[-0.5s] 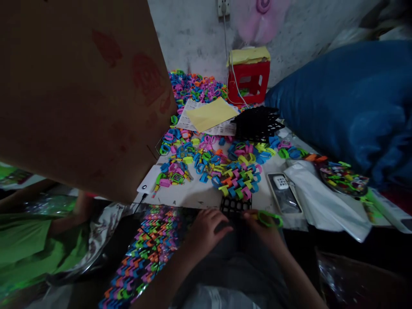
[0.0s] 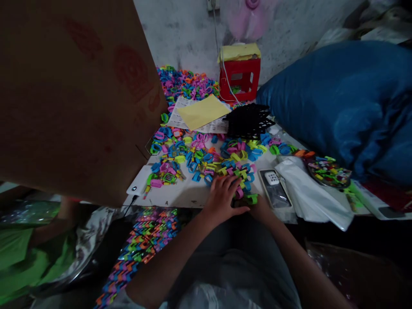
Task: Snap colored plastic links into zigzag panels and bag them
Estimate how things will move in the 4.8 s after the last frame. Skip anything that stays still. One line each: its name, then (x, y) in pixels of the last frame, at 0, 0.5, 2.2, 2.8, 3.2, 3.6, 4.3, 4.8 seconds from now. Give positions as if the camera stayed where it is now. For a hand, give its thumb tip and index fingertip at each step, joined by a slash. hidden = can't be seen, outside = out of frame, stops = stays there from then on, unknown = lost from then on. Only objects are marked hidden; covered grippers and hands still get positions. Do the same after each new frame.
black grid panel with colored links: (236, 179) (236, 177) (227, 187) (227, 187) (227, 187) (227, 187) (227, 187) (225, 181)
green plastic link: (252, 199) (242, 193) (247, 190) stops
blue plastic link: hidden hidden (171, 205) (174, 213) (170, 236) (232, 222) (221, 211) (212, 201)
left hand: (250, 210)/(244, 180) (244, 199)/(243, 180) (182, 200)/(184, 197) (186, 204)/(190, 200) (186, 234)/(197, 221) (209, 235)/(208, 210) (220, 221)/(216, 203) (223, 205)/(217, 198)

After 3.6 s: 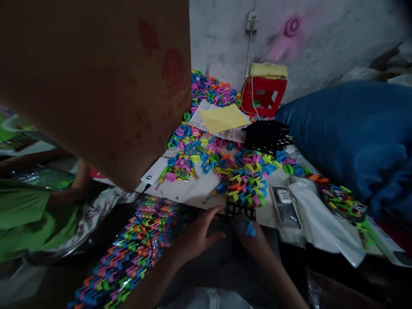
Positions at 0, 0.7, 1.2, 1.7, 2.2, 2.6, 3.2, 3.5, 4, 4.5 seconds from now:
blue plastic link: (248, 228) (236, 216) (230, 204) (235, 207) stops
blue plastic link: (221, 187) (221, 187) (221, 187) (221, 187) (222, 186) (208, 183) (257, 218) (249, 215) (240, 209) (240, 207)
left hand: (222, 237)/(224, 212) (234, 225)/(231, 207) (237, 210)/(231, 202) (232, 212)/(230, 213) (219, 201)/(221, 196) (207, 196)/(207, 194) (233, 214)/(235, 206) (242, 221)/(243, 204) (247, 212)/(239, 204) (248, 211)/(240, 203)
right hand: (235, 226)/(232, 224) (231, 217)/(226, 217) (230, 212)/(224, 212) (248, 232)/(244, 219) (255, 230)/(247, 232) (250, 231)/(239, 220) (243, 215)/(241, 213) (240, 213)/(238, 215) (236, 213)/(232, 213) (237, 212)/(232, 209)

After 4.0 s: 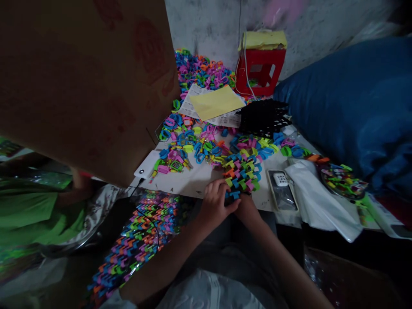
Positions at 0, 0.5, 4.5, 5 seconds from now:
left hand: (239, 199)/(230, 191) (240, 197)/(232, 190) (193, 177)/(191, 164) (195, 153)/(198, 147)

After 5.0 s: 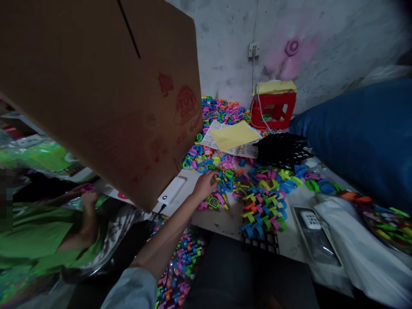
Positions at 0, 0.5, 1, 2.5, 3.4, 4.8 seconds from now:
black grid panel with colored links: (263, 216) (263, 216) (263, 216) (263, 216) (269, 212) (273, 210)
green plastic link: hidden hidden hidden (227, 240) (279, 244) (262, 227)
left hand: (217, 182)/(220, 176) (219, 194)/(231, 183) (222, 192)/(230, 183) (227, 251)/(225, 228) (262, 236)/(266, 226) (264, 233)/(266, 215)

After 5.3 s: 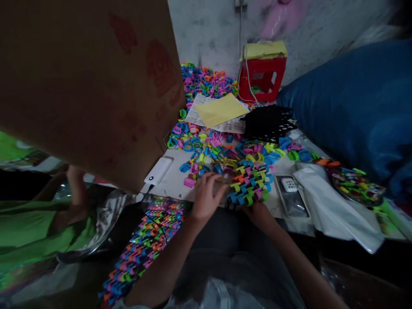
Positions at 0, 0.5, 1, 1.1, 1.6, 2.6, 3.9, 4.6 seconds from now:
pink plastic link: (189, 182) (189, 182) (206, 221) (222, 231) (273, 213) (251, 196) (257, 200) hidden
pink plastic link: hidden hidden hidden hidden hidden hidden (206, 180) (283, 213)
left hand: (226, 188)/(222, 176) (193, 184)/(192, 174) (199, 220)/(205, 223) (219, 229)/(227, 231) (245, 209)/(254, 200) (255, 202)/(254, 189) (210, 184)/(210, 179) (255, 209)/(261, 201)
right hand: (242, 205)/(239, 200) (257, 223)/(252, 219) (226, 242)/(222, 227) (228, 240)/(225, 234) (255, 209)/(253, 208) (251, 207)/(245, 208) (254, 229)/(248, 217) (265, 210)/(263, 208)

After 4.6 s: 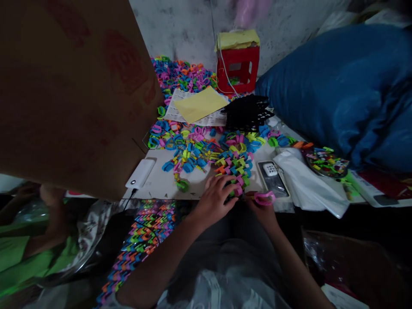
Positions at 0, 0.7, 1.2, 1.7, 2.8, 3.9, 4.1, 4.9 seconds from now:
pink plastic link: (265, 198) (241, 194) (245, 189) (246, 191) (247, 191) (240, 184) stops
green link with dark face: (182, 185) (182, 185) (182, 185) (182, 185) (182, 185) (178, 186) (169, 189) (219, 199)
left hand: (236, 198)/(241, 189) (248, 199)/(242, 184) (250, 194)/(243, 185) (248, 193)/(243, 181) (250, 196)/(243, 181) (183, 191)/(185, 188) (181, 191)/(179, 190) (202, 201)/(204, 196)
right hand: (248, 198)/(247, 196) (243, 200)/(238, 201) (244, 199)/(241, 198) (244, 198)/(244, 198) (248, 196)/(244, 195) (240, 193)/(241, 194) (243, 190)/(248, 188) (218, 202)/(218, 201)

